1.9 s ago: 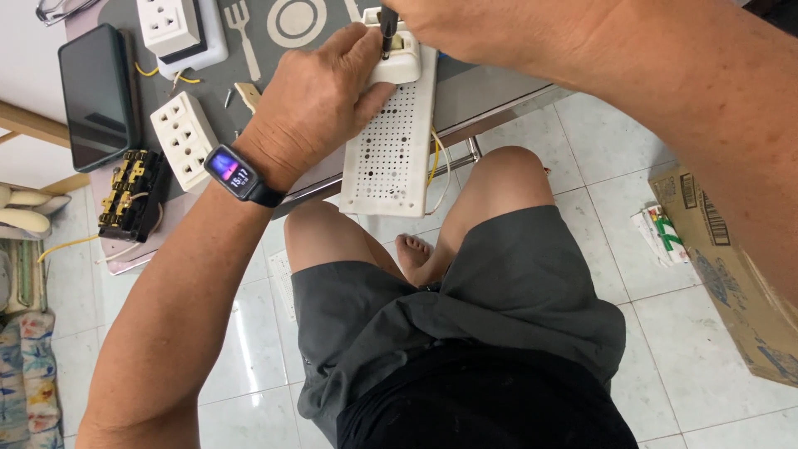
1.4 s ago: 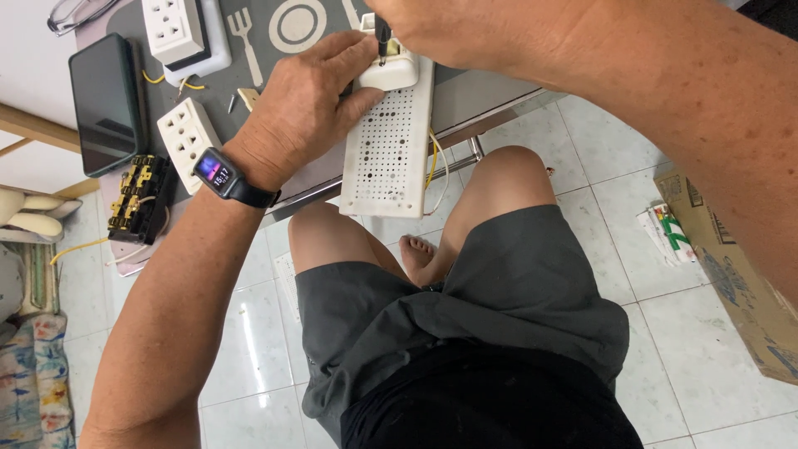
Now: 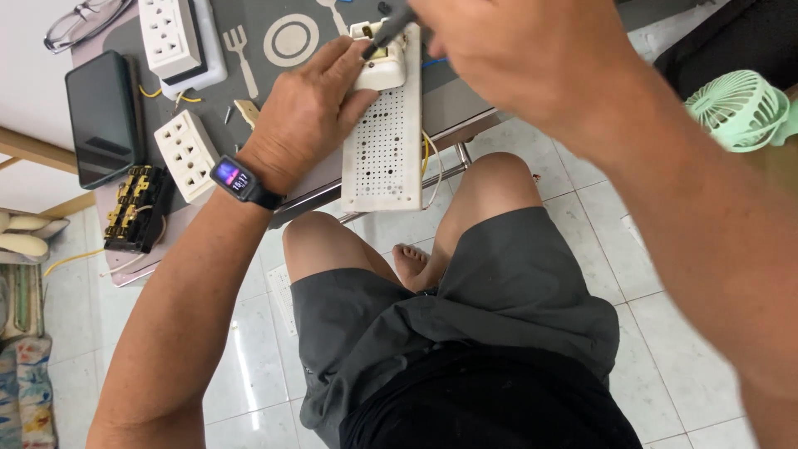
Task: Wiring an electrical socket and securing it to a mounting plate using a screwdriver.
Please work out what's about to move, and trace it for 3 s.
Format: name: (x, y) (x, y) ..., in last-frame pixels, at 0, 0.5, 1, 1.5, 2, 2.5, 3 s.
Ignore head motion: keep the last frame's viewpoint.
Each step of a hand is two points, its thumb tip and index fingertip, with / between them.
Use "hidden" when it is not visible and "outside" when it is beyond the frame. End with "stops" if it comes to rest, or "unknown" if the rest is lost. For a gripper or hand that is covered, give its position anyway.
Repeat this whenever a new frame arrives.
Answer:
black precision screwdriver with blue cap: (391, 27) (497, 58) (427, 23) (410, 27) (436, 20) (465, 46) (378, 35)
right hand: (458, 3)/(456, 36) (517, 32)/(512, 23) outside/(451, 24) outside outside (493, 21)/(490, 19) (388, 1)/(386, 16)

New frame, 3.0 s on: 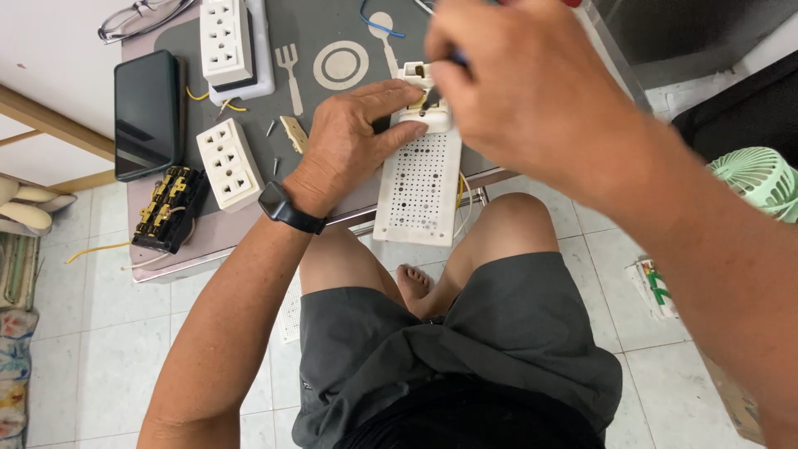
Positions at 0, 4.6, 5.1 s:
black precision screwdriver with blue cap: (436, 87) (420, 50) (408, 47)
white perforated mounting plate with switch: (421, 160) (418, 160) (425, 181)
left hand: (422, 130)/(420, 93) (413, 131)/(414, 85) (424, 117)/(399, 102)
right hand: (451, 59)/(447, 72) (408, 54)/(418, 27) (377, 55)/(409, 55)

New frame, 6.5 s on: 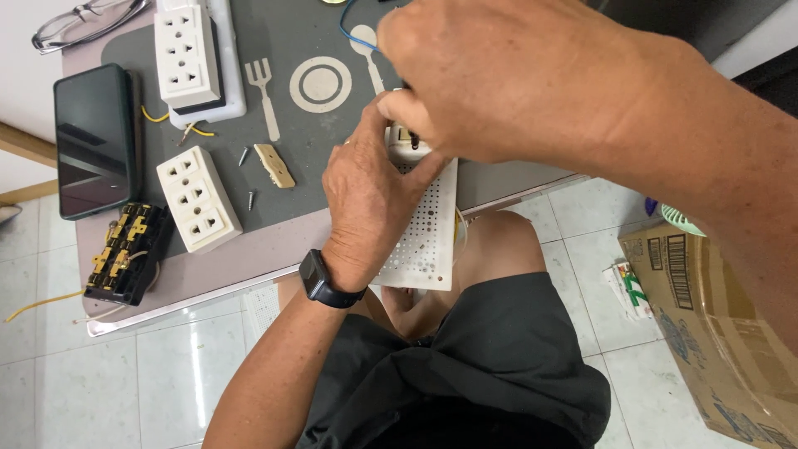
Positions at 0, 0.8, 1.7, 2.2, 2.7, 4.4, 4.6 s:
black precision screwdriver with blue cap: (413, 132) (439, 77) (441, 72) (423, 81) (420, 63) (463, 60) (440, 71)
white perforated mounting plate with switch: (428, 202) (427, 198) (429, 198) (430, 197) (428, 199) (413, 193) (415, 201)
left hand: (453, 150)/(401, 114) (443, 153)/(415, 117) (446, 153)/(415, 112) (444, 154)/(394, 100) (446, 155)/(380, 87) (382, 182)/(402, 97) (433, 172)/(397, 86)
right hand: (394, 87)/(461, 87) (429, 66)/(463, 68) (434, 66)/(456, 64) (456, 37)/(465, 56) (420, 49)/(477, 39) (496, 19)/(489, 31) (421, 43)/(479, 38)

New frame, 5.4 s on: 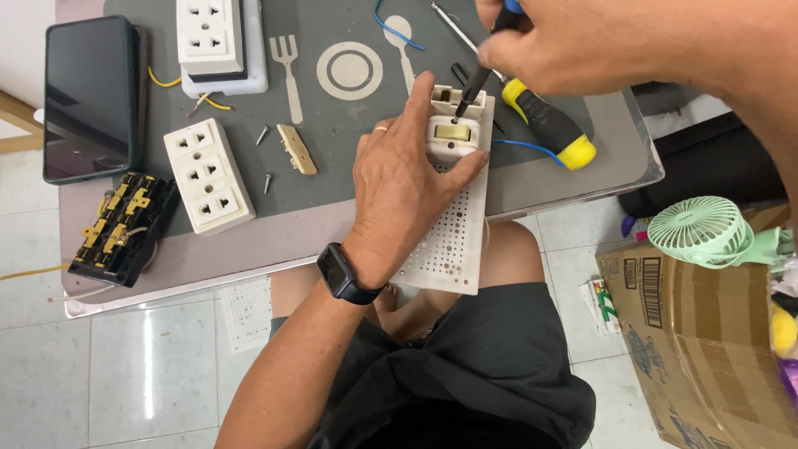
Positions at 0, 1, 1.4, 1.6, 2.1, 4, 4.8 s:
black precision screwdriver with blue cap: (486, 62) (504, 84) (502, 84) (502, 87) (493, 79) (483, 93) (601, 294)
white perforated mounting plate with switch: (456, 200) (460, 199) (462, 199) (464, 195) (466, 195) (417, 155) (417, 155)
black socket base with brass contacts and wires: (123, 228) (123, 228) (123, 228) (123, 228) (123, 228) (123, 228) (214, 229)
left hand: (479, 157)/(428, 76) (479, 156)/(429, 79) (484, 156)/(430, 80) (486, 155)/(432, 78) (484, 153)/(428, 75) (162, 274)/(73, 227) (243, 314)/(156, 232)
right hand: (477, 48)/(502, 36) (490, 67)/(530, 66) (488, 80)/(526, 73) (498, 100)/(510, 76) (474, 77)/(523, 43) unknown

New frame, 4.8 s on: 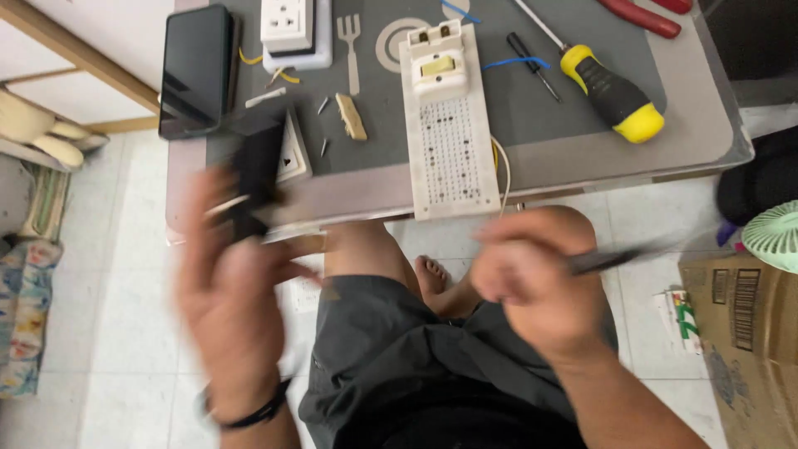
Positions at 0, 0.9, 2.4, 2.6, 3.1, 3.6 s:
black precision screwdriver with blue cap: (598, 261) (520, 199) (501, 109) (490, 139) (476, 148) (518, 110)
black socket base with brass contacts and wires: (253, 172) (383, 155) (415, 84) (409, 83) (414, 94) (407, 104)
left hand: (271, 246)/(213, 173) (368, 219)/(339, 148) (386, 121)/(388, 83) (379, 123)/(379, 82) (383, 134)/(380, 97) (406, 134)/(377, 87)
right hand: (504, 255)/(498, 240) (467, 207)/(471, 192) (478, 137)/(479, 138) (473, 144)/(507, 161) (477, 149)/(505, 168) (490, 133)/(496, 152)

